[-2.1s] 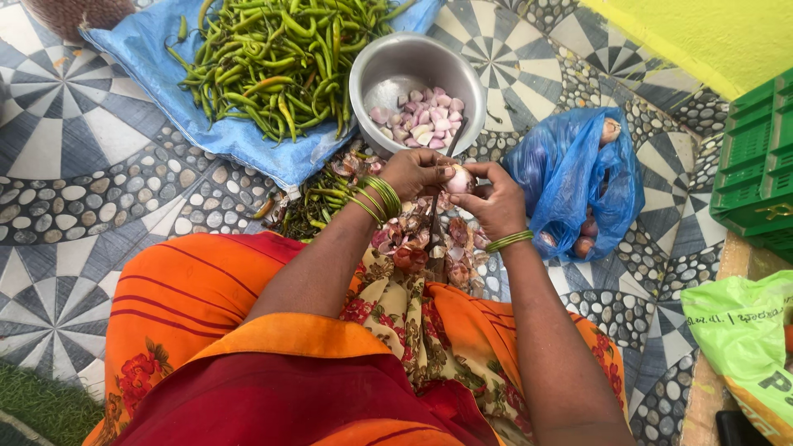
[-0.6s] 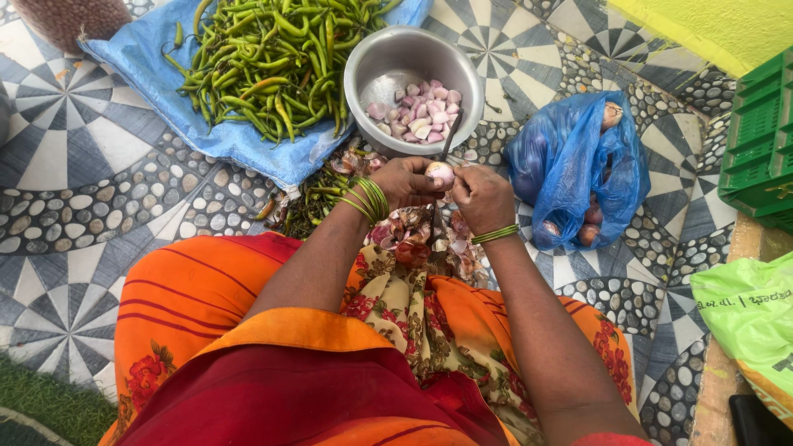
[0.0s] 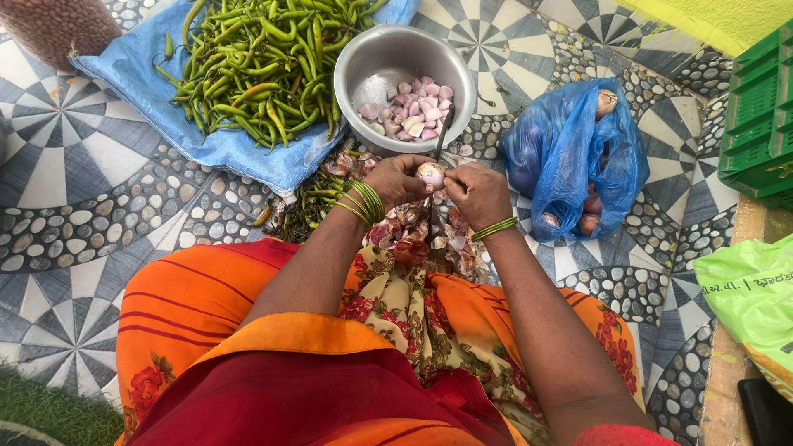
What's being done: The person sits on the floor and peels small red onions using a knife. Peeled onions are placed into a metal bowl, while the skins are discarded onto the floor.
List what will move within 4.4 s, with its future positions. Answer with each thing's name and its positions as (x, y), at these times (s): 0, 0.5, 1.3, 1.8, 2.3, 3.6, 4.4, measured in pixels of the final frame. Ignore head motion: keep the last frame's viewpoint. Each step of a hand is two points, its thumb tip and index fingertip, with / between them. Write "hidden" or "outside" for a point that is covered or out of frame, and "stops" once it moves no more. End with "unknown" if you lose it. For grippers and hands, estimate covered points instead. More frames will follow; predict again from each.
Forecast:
left hand: (431, 187)/(437, 166) (429, 195)/(440, 167) (432, 195)/(439, 165) (441, 192)/(440, 163) (428, 176)/(439, 154) (418, 168)/(435, 153) (424, 181)/(436, 152)
right hand: (446, 180)/(448, 175) (455, 178)/(457, 181) (456, 177)/(456, 180) (454, 182)/(460, 183) (465, 184)/(469, 173) (462, 182)/(464, 172) (451, 178)/(455, 166)

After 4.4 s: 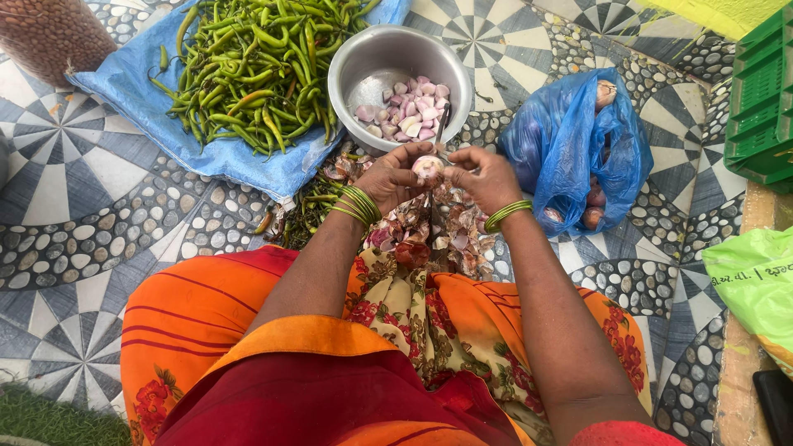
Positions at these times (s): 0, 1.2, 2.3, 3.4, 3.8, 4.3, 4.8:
left hand: (421, 180)/(431, 150) (433, 166)/(430, 154) (420, 167)/(418, 167) (427, 160)/(424, 157) (430, 171)/(426, 151) (431, 170)/(425, 153) (427, 168)/(432, 166)
right hand: (448, 176)/(452, 163) (455, 155)/(449, 148) (450, 166)/(456, 164) (442, 173)/(442, 156) (441, 167)/(443, 150) (443, 166)/(447, 165) (447, 171)/(447, 174)

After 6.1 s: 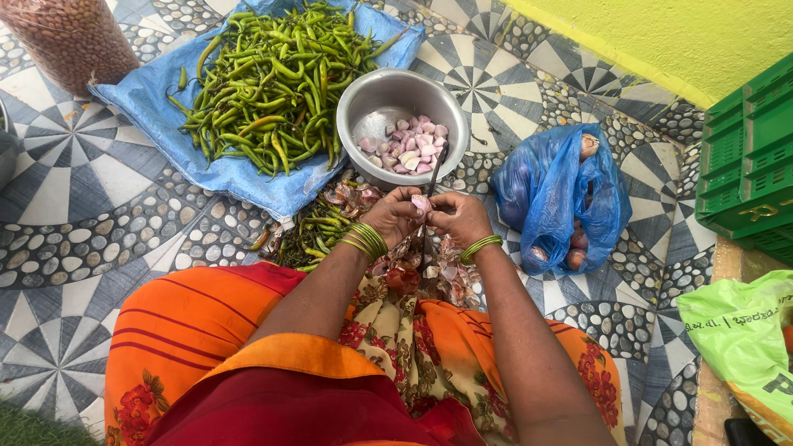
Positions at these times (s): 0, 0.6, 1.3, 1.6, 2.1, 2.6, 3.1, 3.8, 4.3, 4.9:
small red onion: (420, 206) (421, 202) (407, 203) (410, 201) (414, 207) (421, 204) (420, 208) (436, 199) (430, 212) (430, 212)
left hand: (418, 211)/(417, 192) (416, 188)/(422, 189) (402, 188)/(420, 195) (400, 184)/(417, 188) (404, 192)/(417, 195) (417, 196)/(422, 194) (426, 207)/(428, 203) (426, 207)/(418, 201) (428, 222)/(420, 205) (415, 211)/(413, 211)
right hand: (428, 216)/(428, 206) (425, 221)/(429, 191) (426, 204)/(439, 205) (420, 217)/(423, 192) (416, 217)/(425, 213) (434, 207)/(435, 193) (433, 209)/(433, 203) (438, 202)/(436, 189) (425, 230)/(418, 200) (435, 221)/(427, 197)

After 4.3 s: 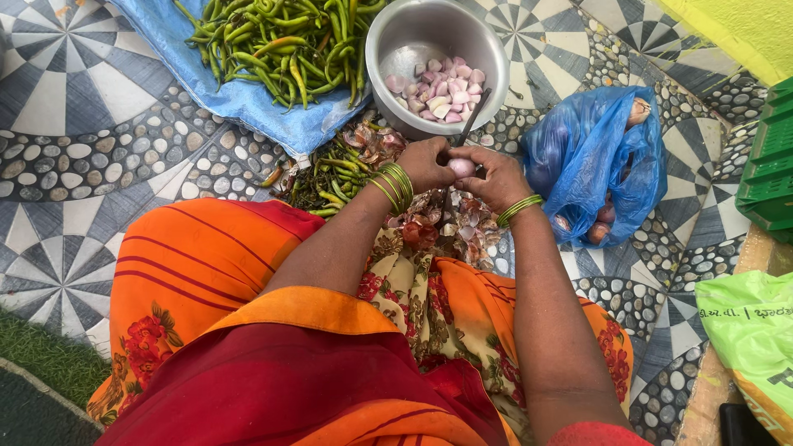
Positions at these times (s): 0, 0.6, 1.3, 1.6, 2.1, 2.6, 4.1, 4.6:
small red onion: (461, 167) (462, 168) (471, 141) (471, 140) (472, 155) (464, 147) (483, 108) hidden
left hand: (457, 179)/(449, 158) (442, 164)/(439, 164) (464, 147)/(466, 131) (465, 144)/(468, 131) (443, 148)/(439, 147) (456, 151)/(458, 144) (414, 79)/(415, 70) (447, 117)/(443, 107)
right hand: (454, 187)/(451, 153) (467, 179)/(461, 151) (480, 149)/(478, 136) (483, 140)/(477, 131) (482, 150)/(480, 144) (472, 149)/(470, 151) (483, 119)/(491, 95) (492, 136)/(494, 127)

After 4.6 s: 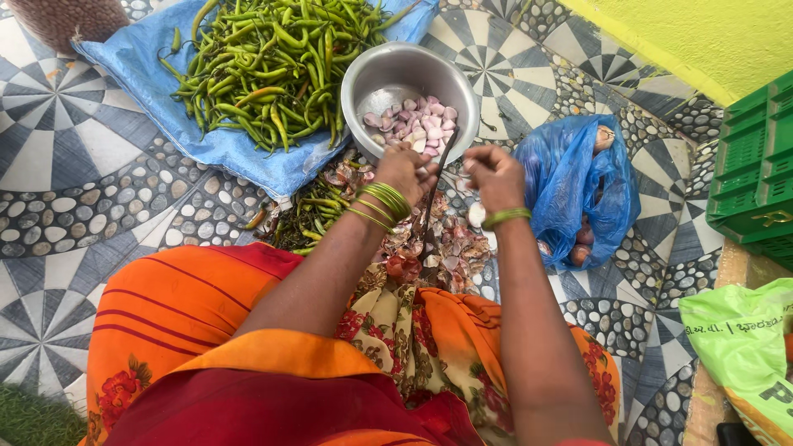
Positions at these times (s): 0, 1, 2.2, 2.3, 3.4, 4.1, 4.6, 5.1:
small red onion: hidden (421, 210) (443, 169) (443, 168) (451, 190) (445, 188) (437, 185) (446, 185)
left hand: (419, 152)/(415, 143) (420, 204)/(423, 199) (438, 173)/(440, 160) (437, 174)/(441, 159) (443, 192)/(444, 182) (445, 190)/(438, 189) (433, 183)/(431, 169) (434, 184)/(438, 170)
right hand: (464, 168)/(464, 158) (441, 201)/(439, 197) (451, 180)/(453, 164) (450, 178)/(451, 164) (454, 193)/(459, 178) (459, 190)/(469, 184) (440, 203)/(448, 177) (462, 170)/(459, 167)

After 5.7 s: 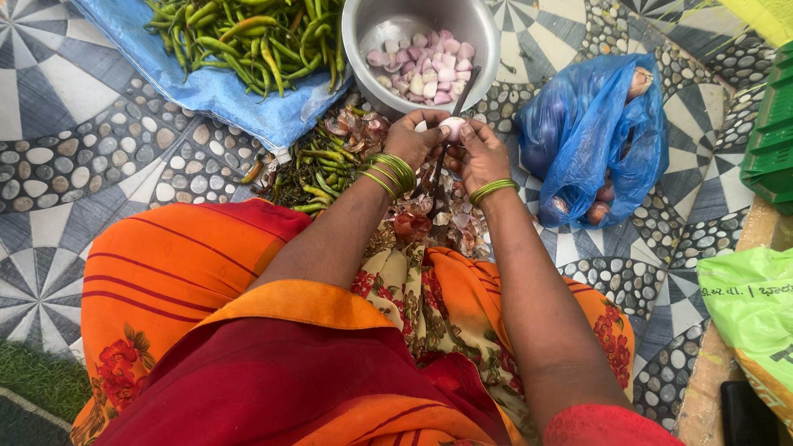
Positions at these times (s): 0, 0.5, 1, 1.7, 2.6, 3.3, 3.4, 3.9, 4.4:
small red onion: (452, 129) (470, 121) (455, 115) (453, 123) (467, 127) (469, 132) (469, 133) (470, 134) (468, 126)
left hand: (448, 131)/(447, 119) (440, 118)/(434, 107) (442, 109)/(453, 108) (452, 125)/(450, 118) (450, 127)/(449, 116) (453, 135)/(457, 120) (456, 137)/(461, 120) (454, 137)/(451, 130) (413, 162)/(406, 149)

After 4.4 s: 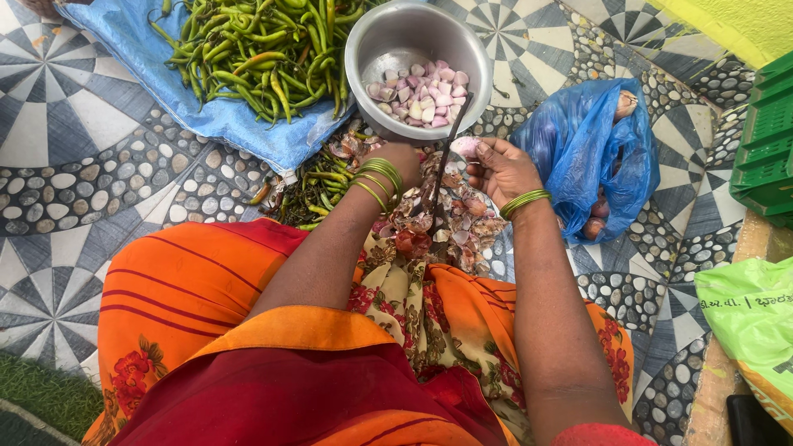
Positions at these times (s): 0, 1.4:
left hand: (413, 182)/(407, 170) (466, 137)/(460, 119)
right hand: (479, 147)/(471, 145) (621, 188)/(624, 185)

